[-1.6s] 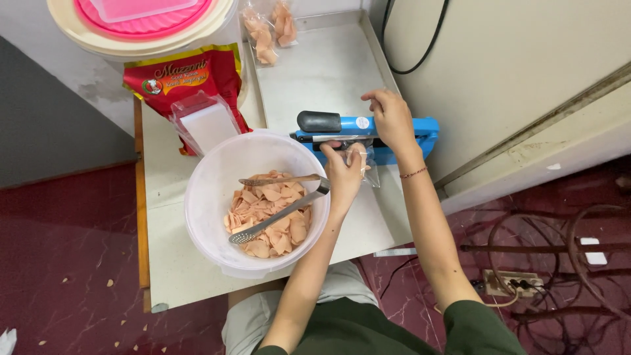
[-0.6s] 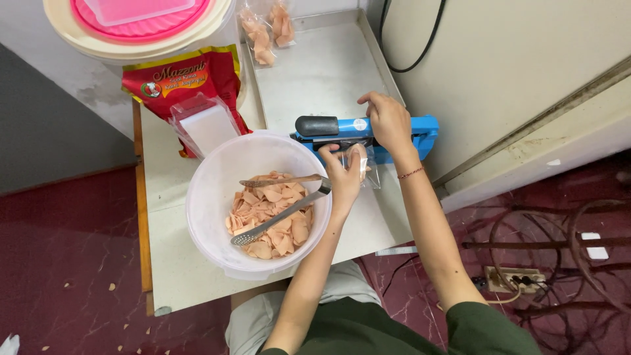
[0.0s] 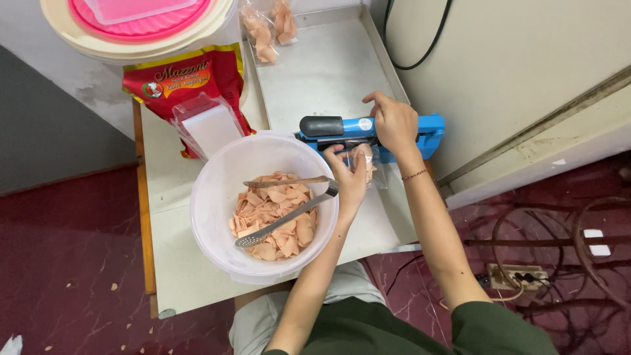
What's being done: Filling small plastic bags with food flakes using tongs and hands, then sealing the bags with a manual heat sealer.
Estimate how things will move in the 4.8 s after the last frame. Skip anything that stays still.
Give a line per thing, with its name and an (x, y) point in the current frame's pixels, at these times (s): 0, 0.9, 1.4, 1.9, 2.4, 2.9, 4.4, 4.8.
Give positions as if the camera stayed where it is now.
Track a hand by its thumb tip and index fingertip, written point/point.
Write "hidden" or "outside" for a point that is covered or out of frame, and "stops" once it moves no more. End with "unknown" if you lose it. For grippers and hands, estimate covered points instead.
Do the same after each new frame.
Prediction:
small plastic bag filled with flakes: (366, 163) (366, 163) (366, 163) (365, 164) (366, 164) (365, 164) (368, 172) (388, 190)
left hand: (360, 151)/(341, 146) (358, 151)/(335, 139) (356, 155)/(328, 129) (356, 155)/(325, 129) (356, 155)/(326, 128) (355, 156)/(325, 128) (361, 166)/(320, 147) (379, 197)/(350, 168)
right hand: (382, 103)/(366, 102) (381, 106)/(365, 105) (381, 107)/(365, 107) (380, 108)/(364, 107) (380, 108)/(365, 108) (380, 108)/(365, 109) (386, 105)/(367, 105) (422, 87)/(421, 69)

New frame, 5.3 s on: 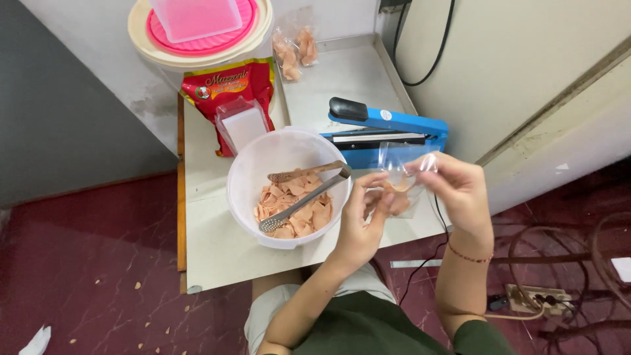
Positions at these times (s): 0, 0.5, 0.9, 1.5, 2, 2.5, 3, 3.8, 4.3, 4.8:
small plastic bag filled with flakes: (399, 187) (355, 200) (335, 54) (318, 47) (313, 43) (313, 46) stops
left hand: (389, 196)/(384, 173) (353, 200)/(354, 190) (325, 26)/(330, 27) (316, 104)/(312, 103) (305, 98)/(307, 79) (300, 101)/(304, 76) (318, 88)/(318, 63) (298, 94)/(287, 66) (327, 153)/(316, 118) (293, 183)/(303, 146)
right hand: (414, 174)/(409, 172) (367, 191)/(369, 186) (349, 13)/(341, 22) (326, 22)/(326, 28) (320, 25)/(322, 24) (318, 48)/(332, 20) (322, 40)/(336, 18) (279, 93)/(292, 80) (318, 128)/(285, 91) (374, 136)/(329, 133)

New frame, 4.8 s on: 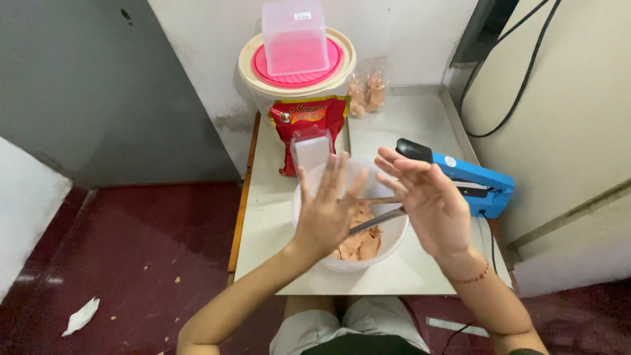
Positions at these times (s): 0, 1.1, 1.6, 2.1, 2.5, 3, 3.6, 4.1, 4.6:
empty clear plastic bag: hidden hidden (305, 140) (312, 117) (333, 182) (355, 190) (346, 216) (352, 221) (365, 240)
left hand: (352, 202)/(368, 171) (331, 199)/(335, 203) (328, 201)/(331, 204) (320, 182)/(328, 184) (334, 181)/(326, 152) (338, 193)/(343, 181) (318, 199)/(319, 179) (337, 230)/(323, 202) (356, 245)/(373, 235)
right hand: (438, 170)/(399, 160) (306, 145)/(307, 140) (308, 131)/(309, 131) (319, 103)/(319, 100) (338, 178)/(330, 176) (370, 203)/(380, 148) (366, 214)/(367, 203) (380, 219)/(379, 213) (372, 246)/(366, 233)

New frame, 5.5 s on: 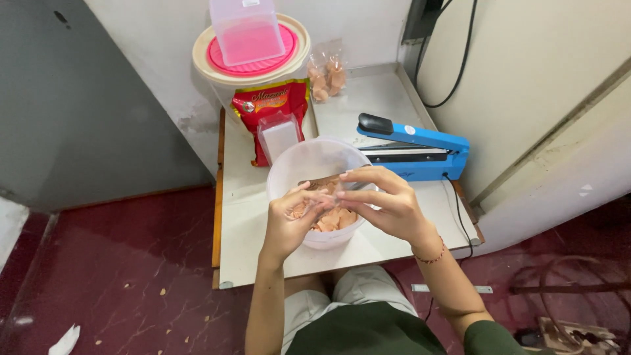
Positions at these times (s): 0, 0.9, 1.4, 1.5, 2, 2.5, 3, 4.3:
empty clear plastic bag: (330, 200) (321, 165) (319, 164) (315, 162) (301, 166) (305, 164) (307, 164) (280, 147)
metal tongs: (325, 182) (325, 182) (326, 213) (324, 213) (385, 148) (392, 168) (400, 165) (381, 171)
left hand: (332, 205)/(331, 204) (311, 171)/(314, 171) (311, 168)/(313, 164) (309, 167)/(309, 162) (299, 176)/(299, 171) (304, 172)/(301, 169) (303, 172)/(303, 169) (280, 153)/(283, 151)
right hand: (342, 201)/(340, 198) (341, 154)/(337, 141) (337, 215)/(333, 192) (334, 213)/(339, 196) (354, 173)/(351, 175) (366, 195)/(361, 195) (372, 190)/(365, 191) (398, 184)/(395, 173)

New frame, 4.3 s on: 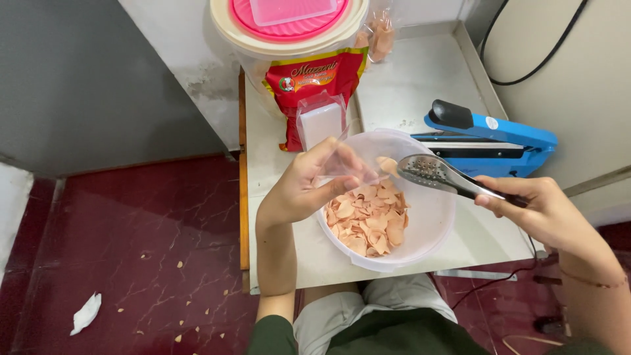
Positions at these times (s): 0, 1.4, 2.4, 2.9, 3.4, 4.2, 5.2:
empty clear plastic bag: (355, 170) (373, 158) (376, 164) (347, 152) (359, 154) (361, 153) (344, 154)
metal tongs: (458, 181) (508, 166) (512, 162) (474, 177) (399, 193) (409, 178) (450, 189)
small orange food flake: (388, 166) (407, 138) hidden hidden hidden hidden hidden
left hand: (358, 182)/(357, 172) (375, 177)/(374, 162) (381, 185)/(386, 173) (346, 146)/(354, 144) (353, 151)/(362, 148) (356, 153)/(364, 149) (341, 142)/(350, 142)
right hand: (481, 202)/(474, 183) (535, 195)/(529, 161) (537, 188)/(527, 160) (505, 204)/(501, 171) (425, 198)/(416, 210) (429, 185)/(424, 179) (469, 204)/(456, 186)

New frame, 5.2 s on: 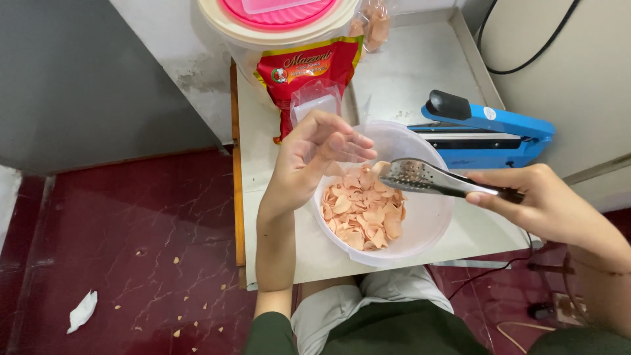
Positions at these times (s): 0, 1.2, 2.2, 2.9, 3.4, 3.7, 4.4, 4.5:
empty clear plastic bag: (343, 151) (351, 150) (362, 150) (376, 179) stops
metal tongs: (451, 183) (469, 172) (534, 141) (509, 152) (506, 159) stops
large curled orange food flake: (381, 171) (398, 159) (458, 96) (419, 120) (414, 132) (413, 136) (400, 151) (398, 151)
left hand: (340, 138)/(349, 137) (349, 142)/(356, 140) (367, 161)/(368, 141) (380, 198)/(393, 174) (375, 206)/(391, 182) stops
right hand: (471, 198)/(457, 180) (483, 184)/(480, 202) (540, 161)/(522, 162) (518, 172)/(505, 152) (513, 178)/(505, 153) (512, 181)/(505, 166) (510, 182)/(515, 188) (513, 183)/(508, 153)

